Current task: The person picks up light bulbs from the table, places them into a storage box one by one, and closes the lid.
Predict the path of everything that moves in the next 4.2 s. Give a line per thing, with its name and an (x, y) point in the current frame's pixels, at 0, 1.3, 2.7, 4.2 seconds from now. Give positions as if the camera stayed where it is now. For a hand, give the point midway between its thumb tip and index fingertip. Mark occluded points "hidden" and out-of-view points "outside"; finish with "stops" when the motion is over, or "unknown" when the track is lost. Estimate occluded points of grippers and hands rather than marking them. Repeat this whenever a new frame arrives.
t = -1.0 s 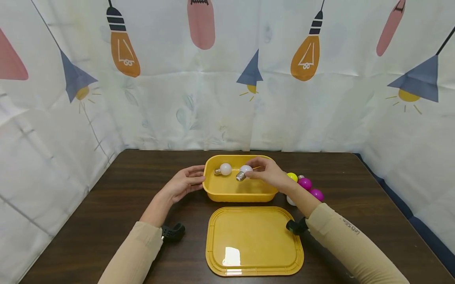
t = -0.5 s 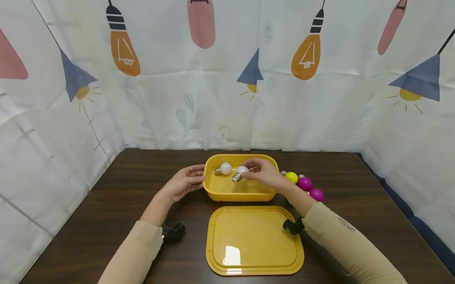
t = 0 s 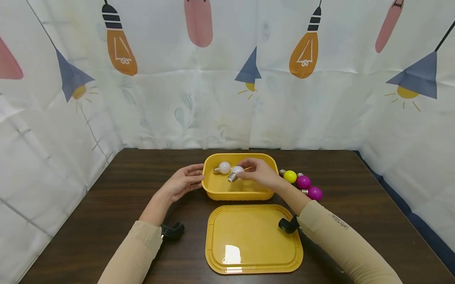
white light bulb: (236, 174) (229, 176) (225, 179) (223, 184)
right hand: (230, 172) (223, 175) (218, 179) (214, 185)

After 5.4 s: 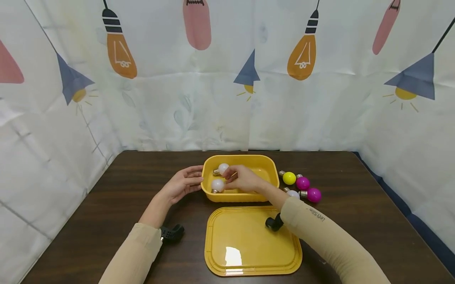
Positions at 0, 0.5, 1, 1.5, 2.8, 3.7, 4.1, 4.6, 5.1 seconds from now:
right hand: (216, 184) (224, 180) (233, 174) (244, 167) (267, 164) (282, 167) (287, 168) (293, 169) (302, 174)

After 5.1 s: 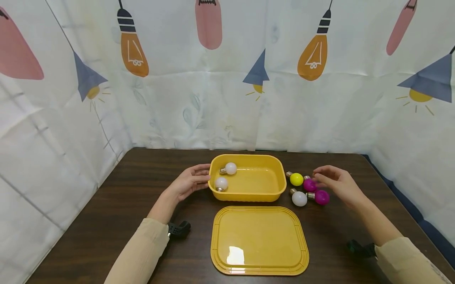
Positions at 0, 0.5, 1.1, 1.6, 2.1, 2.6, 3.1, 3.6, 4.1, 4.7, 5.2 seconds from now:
magenta light bulb: (320, 197) (320, 197) (320, 197) (319, 197) (319, 197) (319, 197) (321, 197) (323, 196) (325, 194) (324, 190) (321, 186)
right hand: (311, 175) (316, 180) (316, 188) (315, 192) (315, 196) (315, 197) (316, 197) (319, 196) (321, 193) (321, 190) (318, 185)

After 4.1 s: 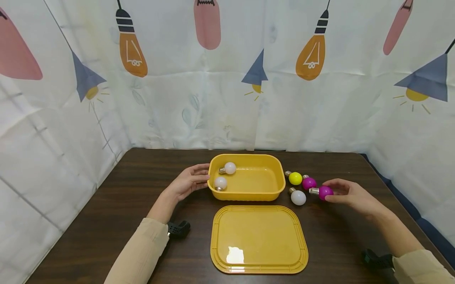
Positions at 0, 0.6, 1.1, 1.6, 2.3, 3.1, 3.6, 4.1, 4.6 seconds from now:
magenta light bulb: (323, 192) (322, 188) (320, 184) (316, 183) (307, 181) (297, 175) (293, 174) (291, 174) (288, 173)
right hand: (320, 192) (320, 189) (317, 184) (313, 184) (304, 182) (294, 175) (290, 174) (287, 173) (284, 173)

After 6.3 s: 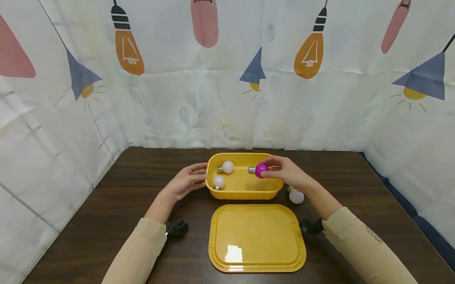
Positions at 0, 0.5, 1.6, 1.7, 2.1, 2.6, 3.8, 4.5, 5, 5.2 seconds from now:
magenta light bulb: (259, 170) (254, 170) (247, 168) (247, 168) (243, 169) (241, 169) (236, 171) (233, 176) stops
right hand: (254, 171) (249, 171) (241, 167) (240, 168) (237, 168) (235, 169) (230, 172) (226, 174) stops

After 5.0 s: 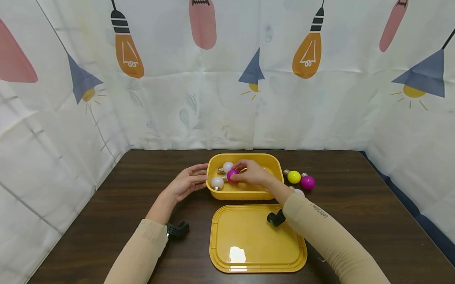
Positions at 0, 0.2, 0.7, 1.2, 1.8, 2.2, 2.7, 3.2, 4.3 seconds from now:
right hand: (224, 176) (224, 176) (227, 175) (232, 174) (239, 169) (247, 167) (261, 166) (273, 166) (296, 169)

